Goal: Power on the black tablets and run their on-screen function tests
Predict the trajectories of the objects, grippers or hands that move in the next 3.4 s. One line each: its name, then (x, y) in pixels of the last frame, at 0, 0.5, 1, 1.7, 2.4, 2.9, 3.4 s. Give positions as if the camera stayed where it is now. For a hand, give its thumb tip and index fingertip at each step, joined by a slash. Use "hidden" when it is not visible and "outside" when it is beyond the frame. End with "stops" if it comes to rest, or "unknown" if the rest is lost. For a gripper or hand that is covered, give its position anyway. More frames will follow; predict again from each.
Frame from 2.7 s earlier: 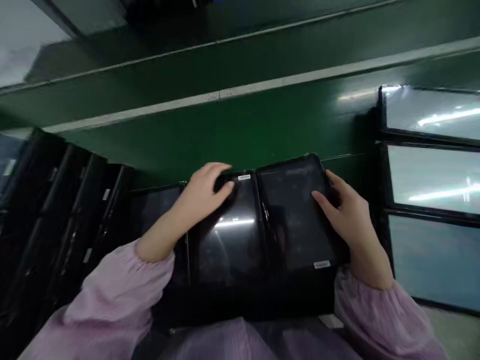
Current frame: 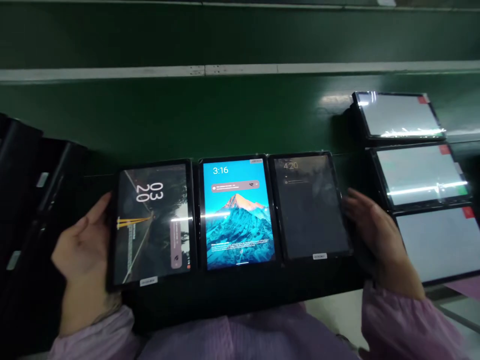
right hand: (368, 203)/(345, 191) (355, 232)/(344, 204) (305, 229)/(291, 215) (248, 234)/(240, 222) (270, 240)/(258, 232) (257, 248)/(246, 245) (258, 248)/(248, 244)

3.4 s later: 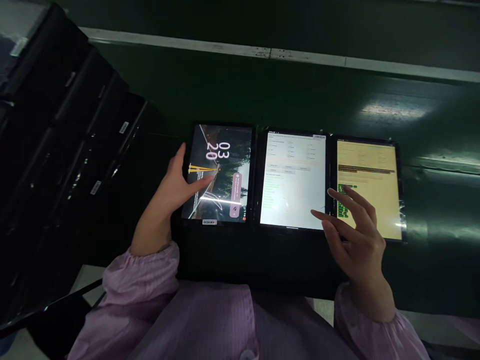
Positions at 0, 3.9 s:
left hand: (208, 172)/(181, 142) (181, 168)/(181, 152)
right hand: (323, 217)/(311, 213) (304, 221)/(294, 221)

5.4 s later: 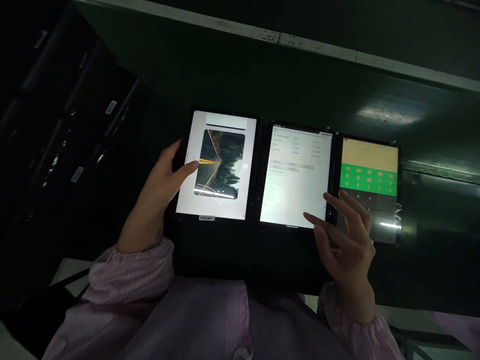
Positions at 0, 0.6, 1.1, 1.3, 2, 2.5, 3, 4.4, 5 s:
left hand: (196, 161)/(181, 138) (213, 177)/(164, 132) (211, 168)/(159, 129) (214, 193)/(176, 134) (204, 168)/(165, 131) (208, 166)/(163, 131) (204, 185)/(173, 132) (191, 156)/(179, 132) (196, 115)/(201, 105)
right hand: (315, 220)/(303, 215) (322, 218)/(309, 214) (324, 215)/(312, 211) (323, 214)/(311, 211) (315, 217)/(303, 217) (315, 216)/(303, 215) (316, 218)/(302, 217) (308, 219)/(297, 218) (287, 225)/(277, 220)

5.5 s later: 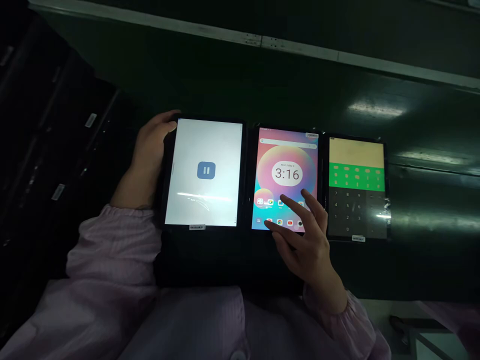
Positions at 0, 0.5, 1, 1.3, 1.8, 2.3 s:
left hand: (176, 126)/(181, 112) (174, 122)/(179, 112) (144, 131)/(154, 125) (135, 136)/(148, 130) (137, 135)/(150, 131) (137, 135)/(152, 132)
right hand: (276, 228)/(265, 224) (262, 238)/(248, 229) (176, 224)/(182, 218) (162, 217)/(171, 213) (171, 192)/(181, 193) (204, 130)/(209, 142)

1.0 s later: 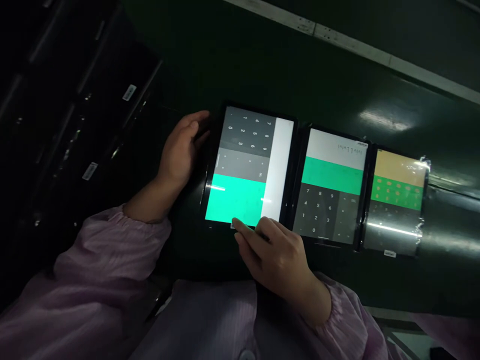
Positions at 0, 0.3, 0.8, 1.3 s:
left hand: (200, 119)/(207, 114) (186, 122)/(200, 118) stops
right hand: (241, 228)/(234, 220) (222, 219)/(221, 212) (240, 195)/(238, 194) (270, 129)/(263, 141)

